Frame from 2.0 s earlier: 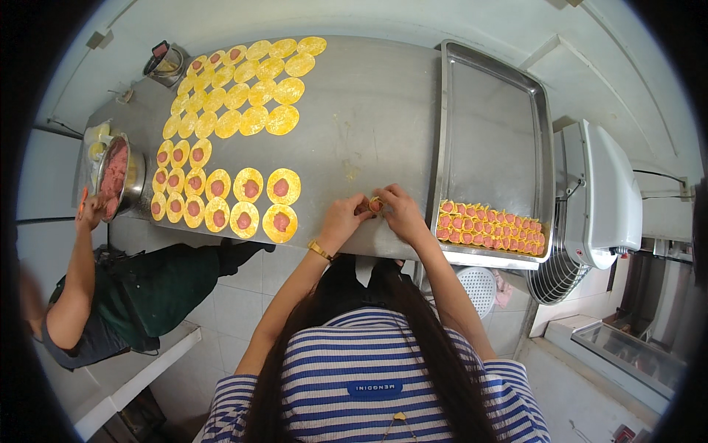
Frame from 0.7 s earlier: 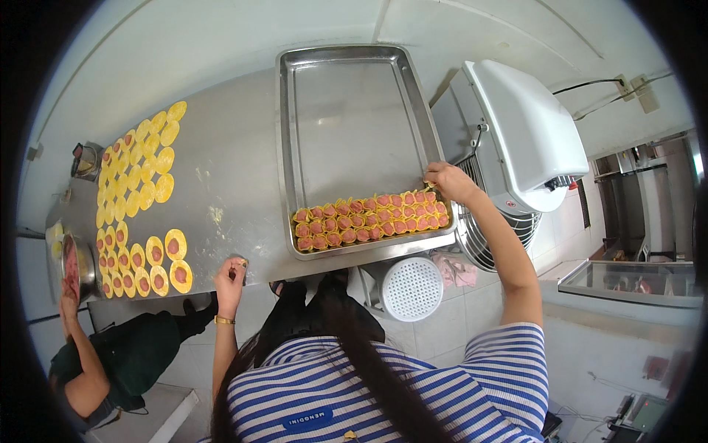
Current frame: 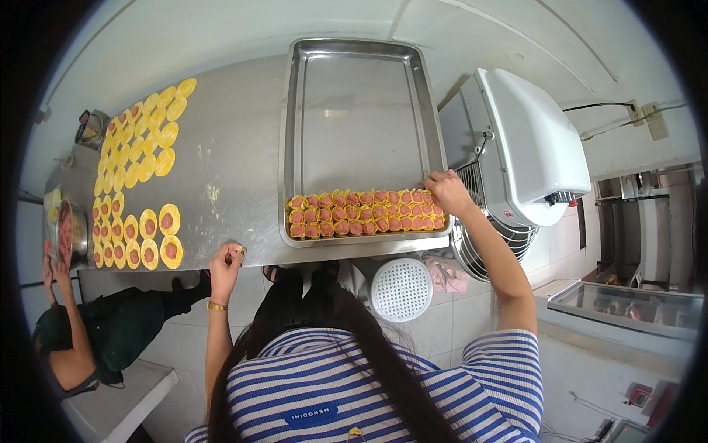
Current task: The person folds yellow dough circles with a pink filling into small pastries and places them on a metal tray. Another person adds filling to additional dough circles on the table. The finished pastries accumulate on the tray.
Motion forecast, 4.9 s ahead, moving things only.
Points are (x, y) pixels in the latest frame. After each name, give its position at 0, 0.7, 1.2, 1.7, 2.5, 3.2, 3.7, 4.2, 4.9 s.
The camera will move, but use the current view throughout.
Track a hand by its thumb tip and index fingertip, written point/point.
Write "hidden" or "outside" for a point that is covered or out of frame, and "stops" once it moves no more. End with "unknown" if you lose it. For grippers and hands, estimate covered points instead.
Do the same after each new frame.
left hand: (238, 253)/(237, 251) (241, 253)/(239, 250) (240, 253)/(238, 251) (233, 249)/(235, 246) (293, 189)/(302, 180) (324, 188)/(331, 190) (320, 191)/(326, 194) (344, 187)/(353, 186) (300, 188)/(308, 184)
right hand: (435, 195)/(429, 188) (436, 195)/(435, 191) (440, 197)/(429, 192) (433, 196)/(431, 192) (464, 186)/(456, 167) (428, 289)/(432, 278) (405, 289)/(408, 275) (434, 263)/(437, 252) (440, 196)/(424, 189)

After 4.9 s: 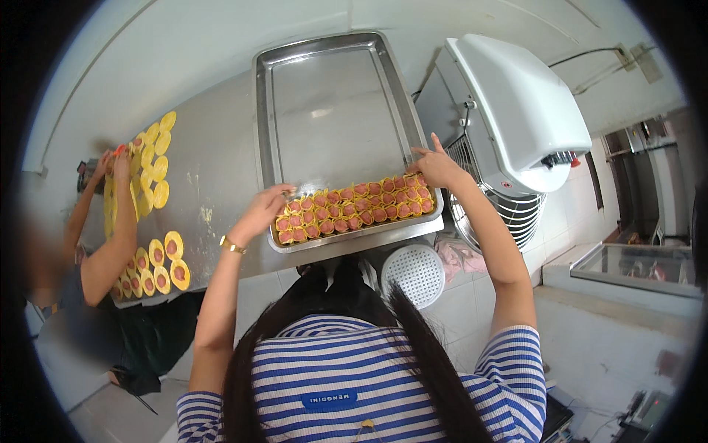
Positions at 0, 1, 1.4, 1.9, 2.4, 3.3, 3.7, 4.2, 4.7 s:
yellow dough circle with pink filling: (127, 241) (127, 241) (127, 241) (127, 241) (127, 241) (127, 241) (127, 241) (130, 238) (149, 206)
left hand: (282, 196)/(290, 189) (278, 253)/(259, 219) (288, 254)/(272, 212) (287, 253)/(271, 210) (286, 254)/(268, 209) (158, 252)/(156, 251) (132, 251)/(133, 253) (125, 242)/(128, 236) (146, 205)/(153, 195)
right hand: (428, 177)/(411, 173) (423, 179)/(413, 164) (422, 180)/(416, 163) (437, 163)/(439, 152) (431, 156)/(432, 147) (451, 163)/(454, 152) (349, 177)/(343, 165) (262, 226)/(255, 215) (215, 224)/(214, 220)

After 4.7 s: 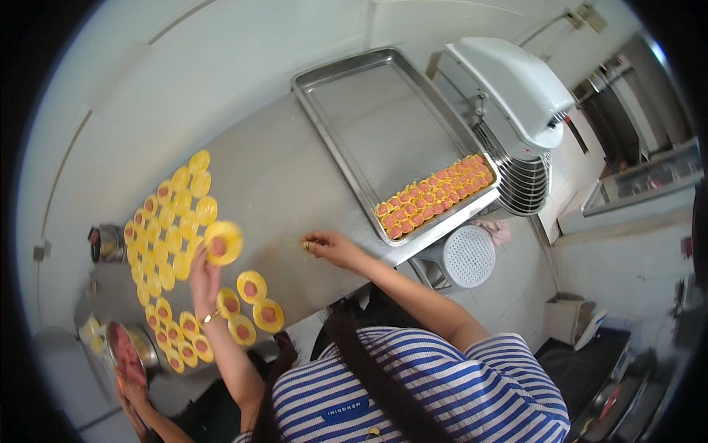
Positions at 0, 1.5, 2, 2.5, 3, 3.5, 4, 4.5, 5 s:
yellow dough circle with pink filling: (221, 244) (323, 248) (336, 254) (338, 252) (336, 251) (334, 250) stops
left hand: (203, 251)/(208, 238) (320, 257)/(314, 250) (340, 257)/(330, 247) (343, 257)/(331, 254) (342, 256)/(332, 252) (339, 257)/(330, 251) (334, 255)/(327, 246) (333, 253)/(325, 246) (326, 259)/(318, 253)
right hand: (307, 246)/(301, 244) (338, 245)/(333, 237) (348, 244)/(339, 240) (351, 245)/(341, 242) (351, 246)/(336, 241) (348, 244)/(333, 239) (347, 243)/(334, 236) (343, 243)/(332, 238) (339, 243)/(325, 240)

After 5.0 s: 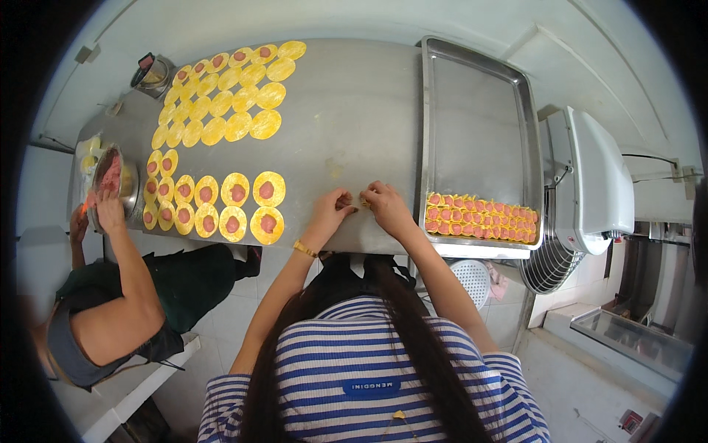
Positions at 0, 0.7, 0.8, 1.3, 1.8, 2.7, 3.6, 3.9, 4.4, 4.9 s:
yellow dough circle with pink filling: (366, 200) (434, 187) stops
yellow dough circle with pink filling: (154, 164) (154, 164) (154, 164) (154, 164) (154, 164) (150, 155) (345, 206) (342, 205) (345, 195) (358, 204)
left hand: (353, 208)/(349, 198) (335, 224)/(332, 215) (334, 225)/(332, 215) (260, 199)/(260, 195) (152, 178)/(152, 178) (152, 158)/(154, 155) (331, 206)/(335, 199) (335, 208)/(338, 198) (336, 201)/(335, 197) (349, 208)/(347, 197)
right hand: (375, 202)/(365, 190) (443, 191)/(431, 179) (442, 192)/(431, 183) (447, 190)/(440, 187) (474, 199)/(466, 185) (455, 200)/(449, 184) (357, 201)/(353, 196) (353, 209)/(350, 198) (358, 203)/(356, 194) (368, 211)/(365, 194)

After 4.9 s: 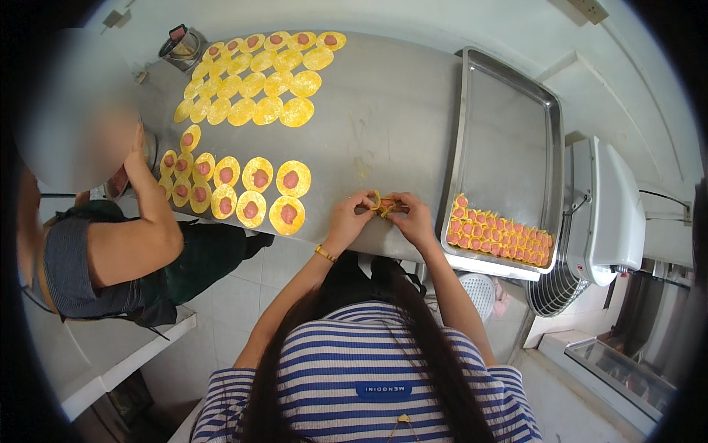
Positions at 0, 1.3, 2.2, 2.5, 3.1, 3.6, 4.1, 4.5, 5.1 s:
yellow dough circle with pink filling: (383, 206) (391, 210) (394, 203) (394, 200) (391, 202) (389, 206) (404, 202) (471, 197) (470, 200)
left hand: (371, 209)/(371, 197) (390, 216)/(385, 205) (390, 209)/(386, 197) (388, 208)/(387, 195) (379, 211)/(379, 199) (384, 210)/(383, 199) (371, 214)/(370, 202) (368, 216)/(367, 206) (366, 217)/(365, 206)
right hand: (390, 214)/(389, 197) (401, 214)/(394, 202) (406, 208)/(399, 194) (400, 208)/(396, 191) (399, 207)/(390, 190) (397, 210)/(389, 197) (411, 205)/(403, 191) (476, 200)/(470, 186) (479, 204)/(468, 191)

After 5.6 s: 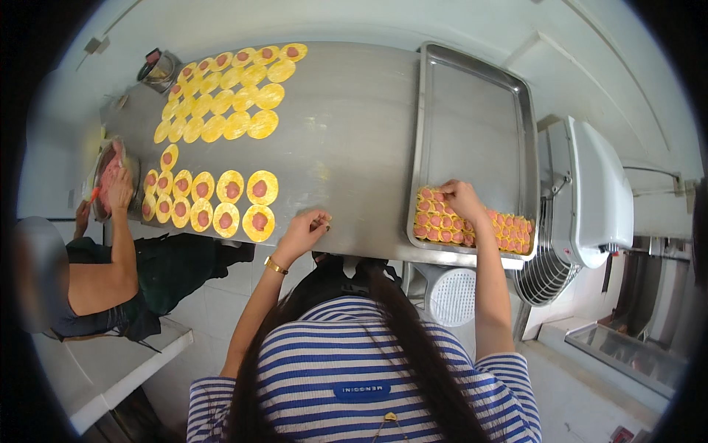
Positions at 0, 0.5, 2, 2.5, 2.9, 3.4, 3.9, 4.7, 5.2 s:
yellow dough circle with pink filling: (439, 195) (457, 196) (439, 196) stops
yellow dough circle with pink filling: (169, 157) (169, 157) (223, 141) (345, 194) (345, 201) (348, 200) (352, 198) (356, 215) (358, 210)
left hand: (324, 227)/(326, 218) (175, 176)/(176, 174) (206, 149)/(215, 143) (326, 192)/(337, 184) (334, 205)/(340, 194) (336, 201)/(338, 197) (342, 206)/(341, 196) (357, 222)/(352, 210) (356, 217)/(349, 209)
right hand: (449, 197)/(440, 191) (464, 194)/(459, 187) (444, 197)/(438, 189) (364, 183)/(357, 182) (355, 202)/(353, 194) (357, 201)/(358, 195) (361, 201)/(361, 189) (368, 215)/(363, 204) (370, 212)/(361, 202)

